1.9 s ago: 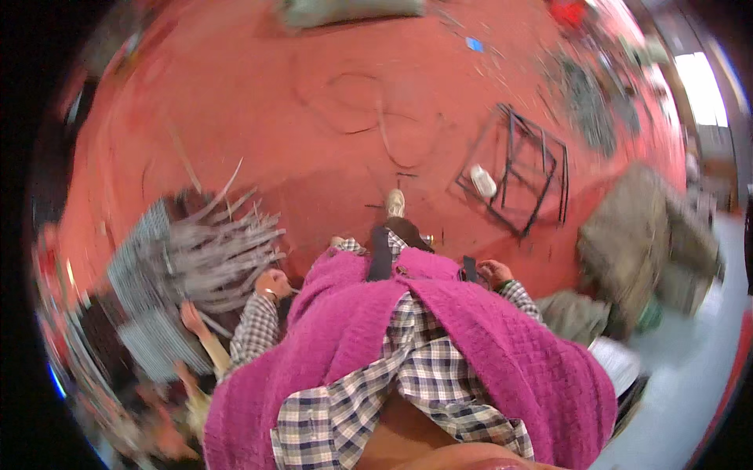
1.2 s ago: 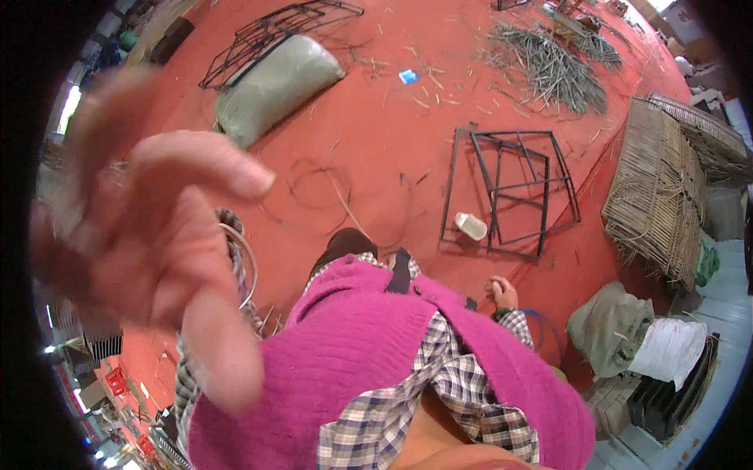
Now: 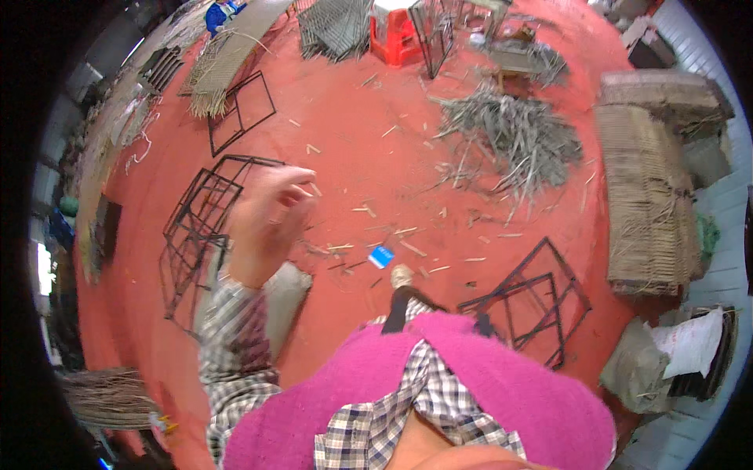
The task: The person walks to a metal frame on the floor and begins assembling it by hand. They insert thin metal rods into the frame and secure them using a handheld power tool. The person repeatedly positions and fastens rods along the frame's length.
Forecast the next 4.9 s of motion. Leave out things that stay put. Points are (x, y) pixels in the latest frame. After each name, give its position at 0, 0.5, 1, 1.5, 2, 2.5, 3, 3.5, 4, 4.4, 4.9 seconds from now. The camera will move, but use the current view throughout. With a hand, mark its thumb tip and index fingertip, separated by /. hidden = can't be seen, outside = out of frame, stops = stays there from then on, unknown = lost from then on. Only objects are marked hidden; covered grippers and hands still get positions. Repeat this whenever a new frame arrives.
black metal frame with grey strips: (433, 35) (433, 35) (433, 35) (433, 35) (433, 35) (433, 35) (433, 35) (433, 35) (433, 35) (418, 32) (442, 6)
small wooden stool: (512, 65) (512, 65) (512, 65) (512, 65) (512, 65) (511, 51) (498, 64) (471, 31) hidden hidden hidden
left hand: (293, 226)/(293, 203) (269, 267)/(264, 269) (345, 47)/(346, 47) (364, 60)/(363, 64) (432, 18)/(430, 20) (473, 30)/(470, 33) (480, 36)/(479, 36) (466, 33)/(466, 34) (465, 33)/(465, 35) (465, 31)/(463, 33) (464, 24)/(461, 24)
right hand: (493, 350)/(494, 351) (445, 177)/(442, 178) (454, 158)/(453, 163) (485, 58)/(483, 61) (503, 56)/(499, 58) (518, 49)/(514, 53) (525, 67)/(525, 71) (499, 52)/(497, 53) (439, 24)/(432, 20) (436, 30)/(431, 28) outside

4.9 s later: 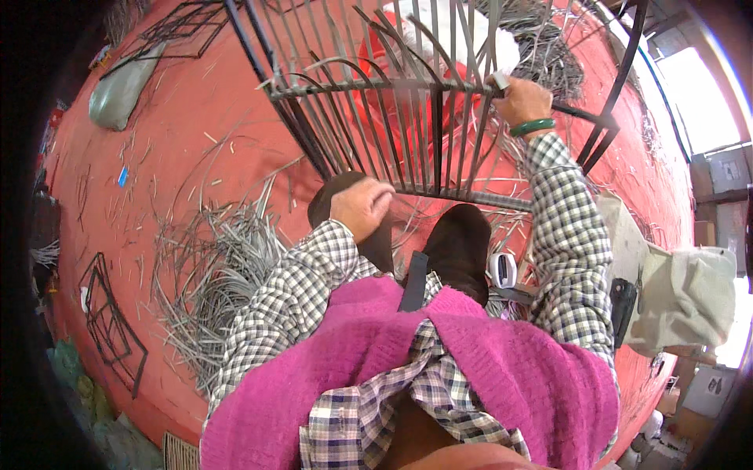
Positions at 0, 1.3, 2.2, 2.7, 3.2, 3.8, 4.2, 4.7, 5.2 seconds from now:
black metal frame with grey strips: (418, 88) (439, 99) (422, 105) (417, 99) (424, 98) (420, 103) (425, 101) (407, 88) (431, 94)
long grey rattan strip: hidden hidden (668, 45) outside outside (610, 11) (657, 24) (639, 5) (669, 275)
short grey rattan strip: (499, 82) (529, 235) (593, 244) stops
left hand: (390, 194)/(390, 186) outside outside outside outside outside outside outside outside
right hand: (497, 97)/(493, 81) (480, 189)/(485, 174) (679, 45)/(650, 24) unknown

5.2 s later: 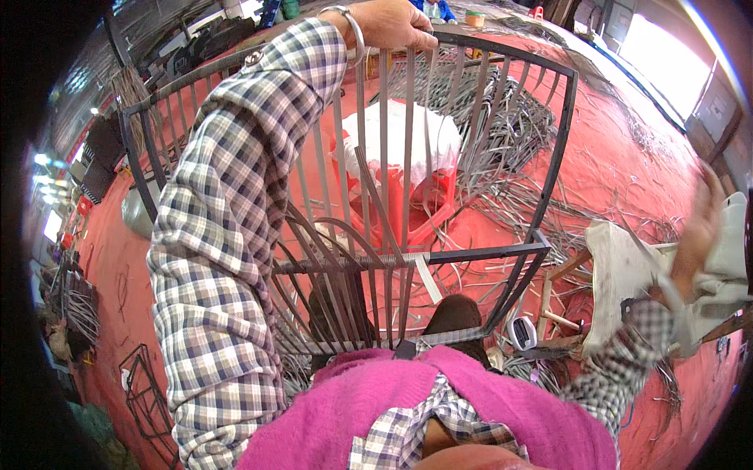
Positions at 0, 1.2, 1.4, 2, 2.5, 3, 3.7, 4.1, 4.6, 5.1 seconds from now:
black metal frame with grey strips: (359, 206) (336, 214) (340, 218) (308, 197) (343, 197) (334, 206) (350, 233) (355, 257) (358, 288) (361, 288)
long grey rattan strip: (659, 270) (569, 187) (565, 172) (550, 123) (534, 83) (417, 106) (411, 275) (419, 314) (427, 299) (424, 313)
left hand: (428, 45)/(422, 41) (456, 55)/(448, 27) (437, 45)/(436, 36) (395, 27)/(389, 22) (386, 33)/(382, 30) (385, 44)/(380, 39) (341, 118)/(339, 110) (381, 400)/(402, 386) (400, 376)/(417, 362) (418, 304)/(426, 298)
right hand: (698, 191)/(699, 175) (438, 9)/(447, 21) (459, 18)/(461, 21) (580, 200)/(569, 190) (398, 203)/(392, 189) (384, 82)/(398, 62) (417, 325)/(410, 334) (420, 363)/(414, 370) (432, 345)/(431, 346) (430, 322)/(424, 321)

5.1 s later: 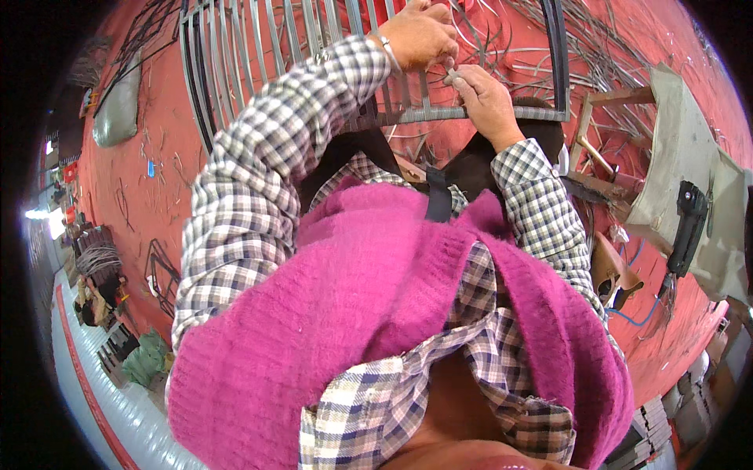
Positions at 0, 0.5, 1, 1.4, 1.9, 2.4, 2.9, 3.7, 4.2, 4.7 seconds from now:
black metal frame with grey strips: (371, 41) (378, 55) (377, 74) (378, 70) outside outside (369, 6) stops
long grey rattan strip: (451, 70) (443, 94) (440, 93) (443, 90) (467, 133) (431, 33) (439, 47) (439, 40) (440, 50) (440, 47)
left hand: (443, 62)/(453, 55) (449, 95)/(447, 87) (426, 133)/(430, 102) (427, 132)/(443, 108) (450, 108)/(449, 106) outside outside outside outside outside
right hand: (459, 80)/(452, 81) (439, 129)/(431, 121) (444, 144)/(434, 156) (446, 146)/(440, 160) (486, 85)/(485, 80) (472, 120)/(476, 126) (488, 148)/(486, 146) outside outside outside

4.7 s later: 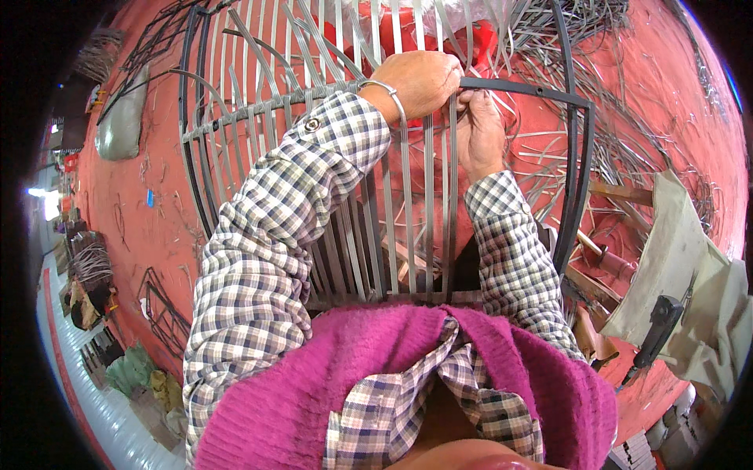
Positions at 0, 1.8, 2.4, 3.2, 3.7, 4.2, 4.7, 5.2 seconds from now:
long grey rattan strip: (452, 188) (443, 199) (439, 198) (444, 191) (446, 204) (441, 204) (447, 197) (454, 197)
short grey rattan strip: (462, 94) (447, 45) (455, 97) (481, 125) (494, 141) (473, 67) (469, 59) hidden
left hand: (459, 73)/(450, 74) (464, 97)/(459, 71) (459, 85)/(452, 82) (441, 66)/(447, 62) (460, 89)/(469, 77) (474, 81)/(461, 78) (477, 70)/(463, 76) (479, 71)/(468, 71)
right hand: (483, 92)/(468, 99) (451, 50)/(456, 51) (460, 108)/(453, 115) (493, 144)/(478, 157) (502, 167)/(488, 175) (492, 87)/(482, 77) (650, 324)/(666, 328) (660, 323)/(658, 328)

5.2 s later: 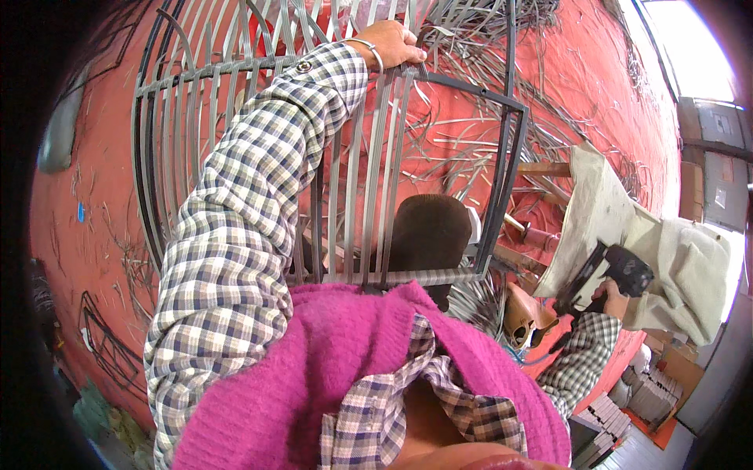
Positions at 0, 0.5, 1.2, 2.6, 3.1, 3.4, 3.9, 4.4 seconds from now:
black metal frame with grey strips: (332, 100) (349, 102) (348, 105) (361, 73) (446, 46) (411, 45) (392, 49) (383, 39)
black pneumatic staple gun: (609, 278) (542, 147) (531, 138) (602, 237) (616, 244) stops
long grey rattan strip: (394, 176) (428, 183) (432, 184) (417, 164) outside outside outside hidden
short grey rattan strip: hidden hidden hidden (460, 49) (542, 121) (593, 254) stops
left hand: (423, 57)/(411, 57) (458, 72)/(446, 73) (460, 72)/(446, 71) (461, 85)/(421, 80) (514, 125)/(511, 90) unknown
right hand: (605, 278)/(604, 284) (537, 181)/(531, 166) (527, 169)/(517, 159) (597, 246)/(608, 246) (546, 117)/(552, 101) (528, 156)/(523, 144) outside unknown

